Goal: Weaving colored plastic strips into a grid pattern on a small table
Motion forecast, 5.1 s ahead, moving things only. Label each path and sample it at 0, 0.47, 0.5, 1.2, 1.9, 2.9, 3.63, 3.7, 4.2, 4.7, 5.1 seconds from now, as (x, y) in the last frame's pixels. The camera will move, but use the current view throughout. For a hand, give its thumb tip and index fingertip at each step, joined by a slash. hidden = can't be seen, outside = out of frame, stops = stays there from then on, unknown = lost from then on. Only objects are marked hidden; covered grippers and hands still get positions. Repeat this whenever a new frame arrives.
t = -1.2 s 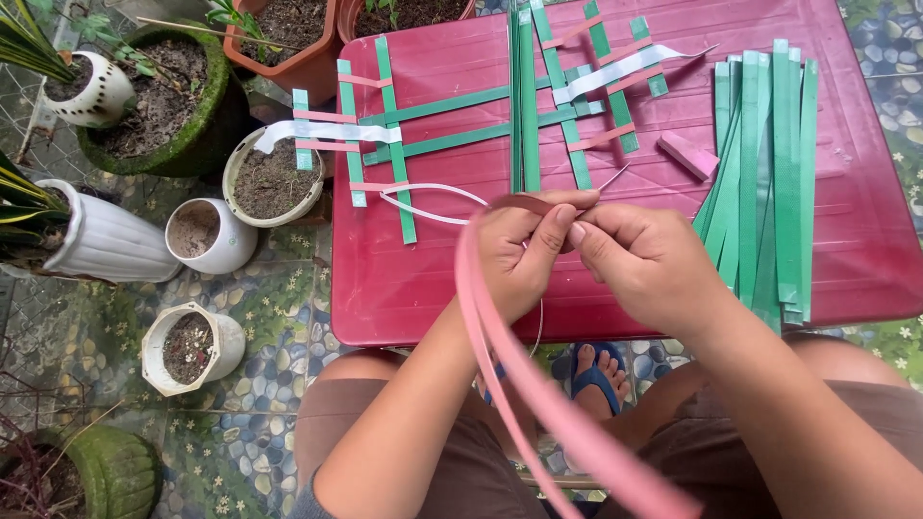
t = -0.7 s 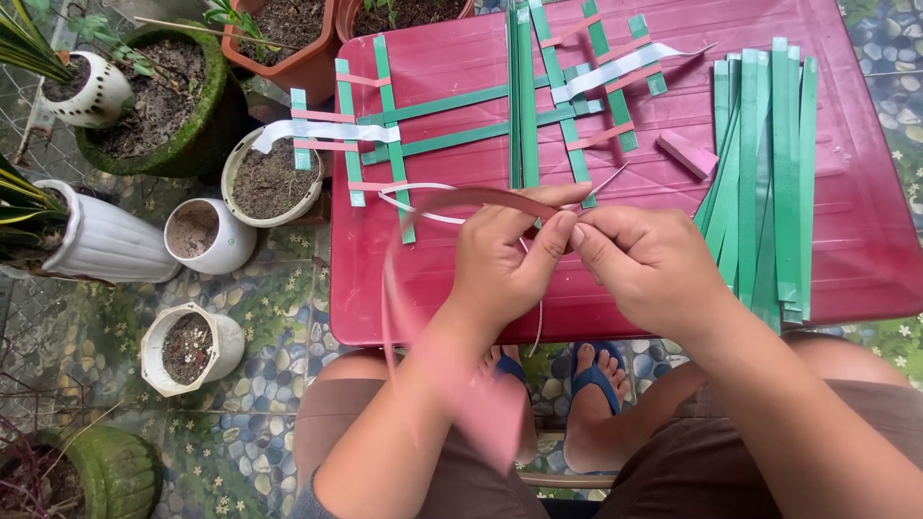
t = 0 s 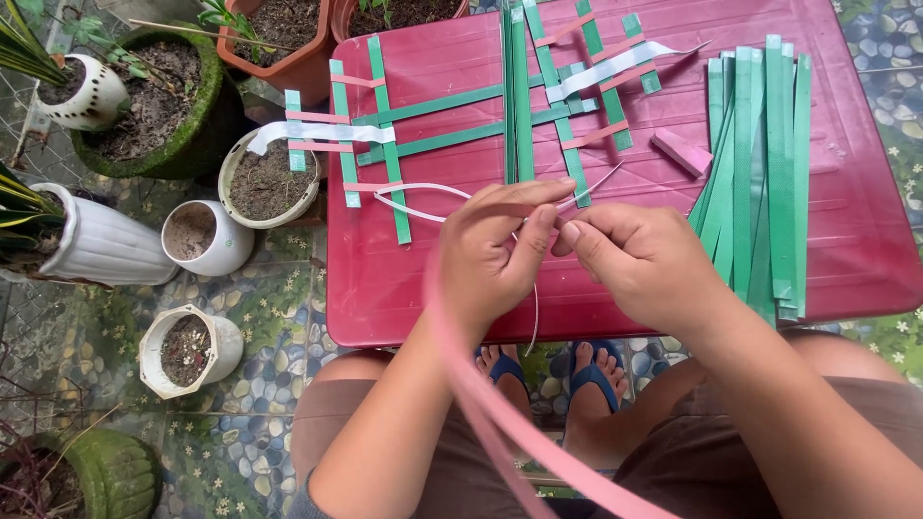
long pink plastic strips: (440, 296) (505, 301) (463, 311) (346, 225) (431, 297) (479, 289) (463, 296) (463, 289) (431, 282) (434, 288) (395, 190)
left hand: (551, 203)/(572, 187) (561, 211)/(577, 194) (561, 211)/(576, 193) (567, 215)/(581, 191) (563, 214)/(585, 210) (563, 208)/(581, 196) (569, 207)/(572, 229) (568, 207)/(581, 214) (572, 213)/(589, 195) (564, 198)/(578, 183) (500, 163)/(505, 151)
right hand: (571, 221)/(575, 265) (573, 227)/(579, 268) (574, 228)/(580, 269) (575, 228)/(585, 269) (579, 224)/(586, 269) (583, 221)/(586, 269) (584, 223)/(582, 261) (581, 224)/(578, 264) (579, 223)/(581, 268) (589, 219)/(578, 246) (603, 218)/(584, 212)

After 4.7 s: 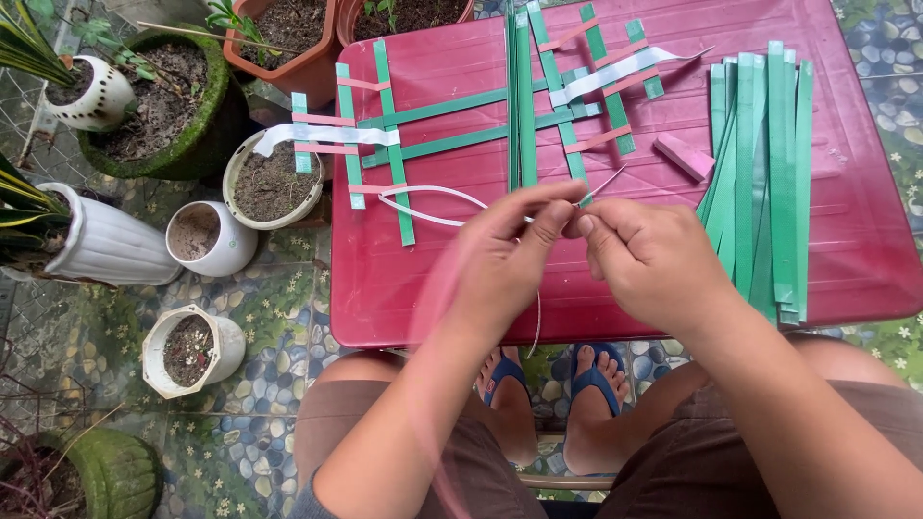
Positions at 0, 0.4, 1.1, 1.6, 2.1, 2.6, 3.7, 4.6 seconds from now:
long pink plastic strips: (437, 288) (399, 192) (463, 175) (494, 173) (539, 138) (537, 135) (666, 41) (708, 40)
thin white plastic strips: (459, 223) (459, 223) (459, 223) (459, 223) (459, 223) (459, 223) (511, 228) (517, 252)
left hand: (566, 201)/(581, 185) (504, 165)/(509, 154) (519, 181)/(530, 176) (470, 154)/(486, 148) (398, 142)/(403, 124) (423, 141)/(426, 122) (516, 235)/(524, 224) (517, 259)/(517, 254)
right hand: (591, 222)/(580, 248) (605, 220)/(586, 214) (576, 230)/(561, 225) (580, 234)/(571, 240) (656, 202)/(641, 230) (640, 203)/(614, 245) (693, 147)/(689, 155) (712, 134)/(700, 150)

